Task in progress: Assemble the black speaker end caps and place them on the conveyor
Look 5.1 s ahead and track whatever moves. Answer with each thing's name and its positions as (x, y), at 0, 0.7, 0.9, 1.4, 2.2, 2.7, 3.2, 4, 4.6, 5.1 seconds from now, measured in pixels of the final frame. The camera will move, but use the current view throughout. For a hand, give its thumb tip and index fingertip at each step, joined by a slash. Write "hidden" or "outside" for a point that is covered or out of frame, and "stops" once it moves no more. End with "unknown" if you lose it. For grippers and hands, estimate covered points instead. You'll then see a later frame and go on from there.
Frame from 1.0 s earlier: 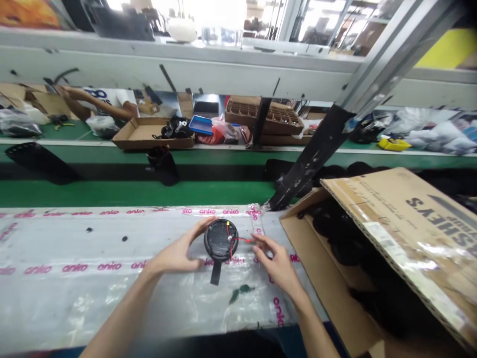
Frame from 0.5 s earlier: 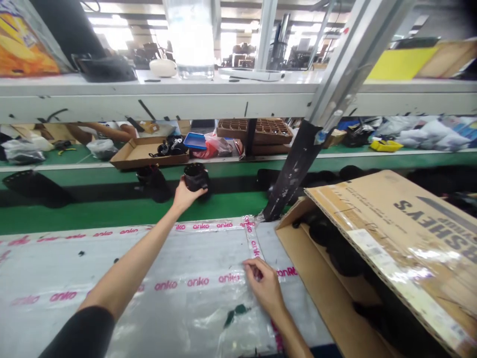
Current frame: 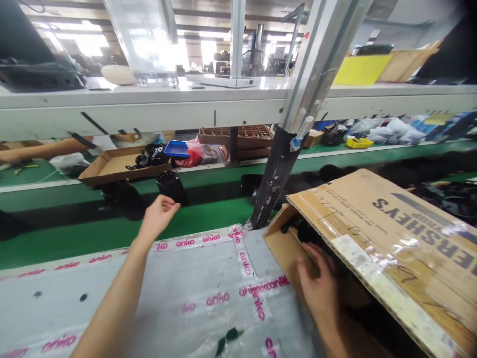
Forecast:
black cylindrical speaker with red wires: (252, 185) (245, 178) (224, 182) (216, 280) (215, 299) (213, 300) (214, 306) (213, 309) (199, 302) (204, 302)
black round end cap with strap: hidden hidden hidden hidden hidden hidden hidden (328, 268) (249, 286) (249, 278)
left hand: (185, 203)/(179, 202) (244, 181)/(240, 177) (226, 195)/(218, 189) (209, 300)/(201, 261) (216, 313)/(207, 274) (214, 307)/(208, 273) (213, 303)/(217, 267) (213, 274)/(210, 283) (214, 314)/(218, 274) (226, 294)/(226, 281)
right hand: (296, 257)/(300, 245) (293, 255)/(298, 240) (279, 266)/(276, 254) (217, 296)/(222, 257) (228, 307)/(233, 271) (228, 315)/(237, 271) (227, 307)/(233, 272) (319, 273)/(320, 264) (250, 305)/(250, 297) (262, 298)/(233, 276)

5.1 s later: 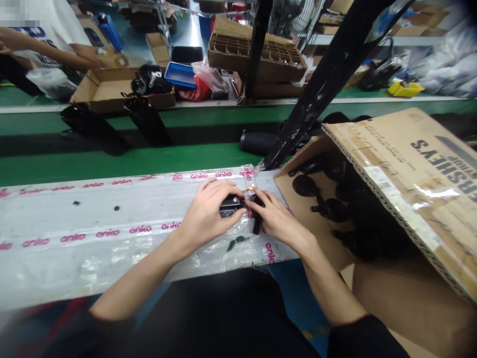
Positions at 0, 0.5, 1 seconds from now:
left hand: (243, 208)/(244, 198) (245, 198)/(247, 195) (244, 195)/(243, 195)
right hand: (266, 219)/(242, 203) (251, 208)/(253, 189) (271, 207)/(262, 181)

